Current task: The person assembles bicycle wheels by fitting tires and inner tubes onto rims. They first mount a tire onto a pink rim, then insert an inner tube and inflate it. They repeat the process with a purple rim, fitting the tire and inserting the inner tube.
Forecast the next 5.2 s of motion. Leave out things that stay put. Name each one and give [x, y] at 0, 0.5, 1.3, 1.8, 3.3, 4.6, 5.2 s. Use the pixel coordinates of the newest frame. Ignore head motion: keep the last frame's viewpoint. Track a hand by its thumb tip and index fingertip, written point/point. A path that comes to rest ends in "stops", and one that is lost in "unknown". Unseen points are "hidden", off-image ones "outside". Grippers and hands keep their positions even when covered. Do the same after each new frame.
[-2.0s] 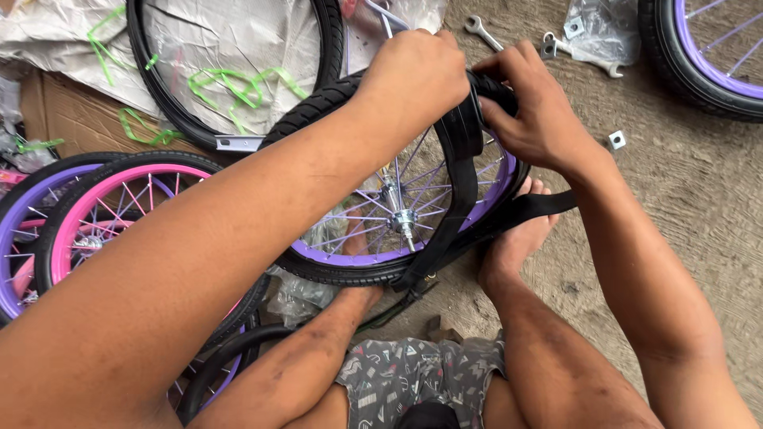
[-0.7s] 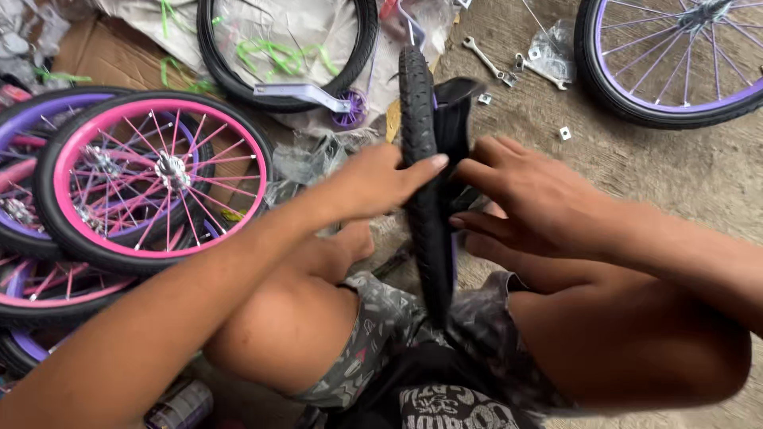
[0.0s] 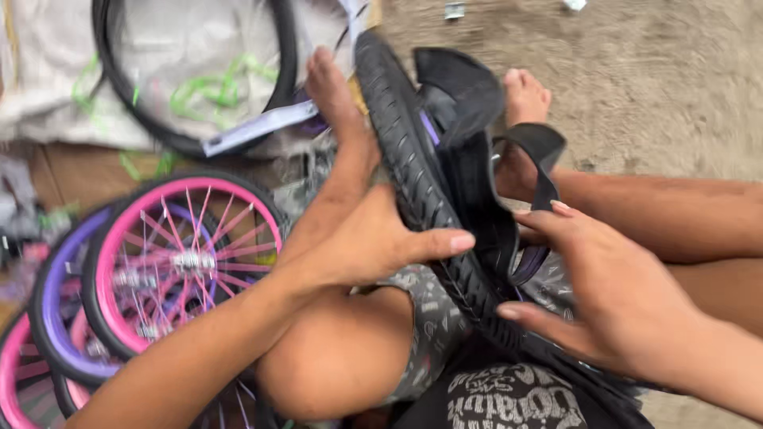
purple-rimmed wheel with black tire: [441, 197] [456, 226] [522, 231] [508, 242] [497, 259] [527, 262] [480, 203]
black inner tube: [475, 149] [480, 176] [552, 156] [533, 185] [504, 225] [588, 193] [538, 175]
left hand: [471, 250]/[457, 119] [434, 240]/[434, 125] [460, 268]/[428, 211] [486, 336]/[444, 237] [551, 369]/[481, 280] [558, 372]/[557, 275] [498, 340]/[521, 242]
right hand: [508, 307]/[523, 208] [512, 280]/[512, 227] [640, 256]/[626, 223] [632, 285]/[606, 253] [583, 309]/[592, 303] [562, 298]/[576, 277] [510, 288]/[517, 259]

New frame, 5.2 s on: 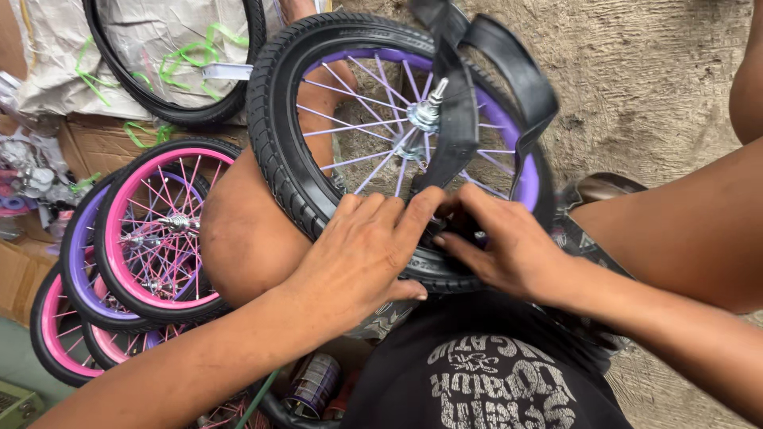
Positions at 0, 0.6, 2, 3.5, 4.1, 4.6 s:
purple-rimmed wheel with black tire: [403, 153] [380, 151] [443, 179] [463, 173] [465, 166] [469, 171]
black inner tube: [463, 119] [447, 139] [501, 125] [553, 74] [547, 78] [552, 70]
left hand: [420, 293]/[434, 190] [388, 292]/[407, 227] [468, 302]/[496, 170] [483, 327]/[484, 233] [460, 315]/[476, 246] [476, 326]/[478, 269]
right hand: [442, 243]/[448, 213] [448, 228]/[444, 210] [505, 309]/[515, 212] [511, 248]/[497, 234] [507, 344]/[496, 240] [507, 326]/[506, 264]

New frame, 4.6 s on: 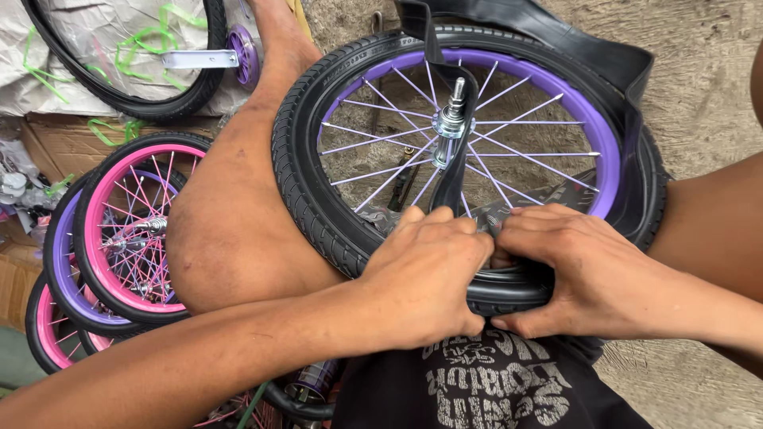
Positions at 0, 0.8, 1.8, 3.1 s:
purple-rimmed wheel with black tire: [459, 161] [453, 159] [420, 163] [348, 132]
black inner tube: [548, 42] [561, 39] [544, 38] [408, 38]
left hand: [473, 330]/[473, 268] [484, 324]/[478, 240] [397, 309]/[419, 253] [348, 253]/[314, 143]
right hand: [506, 327]/[503, 261] [549, 318]/[539, 213] [528, 244]/[534, 226] [391, 265]/[409, 188]

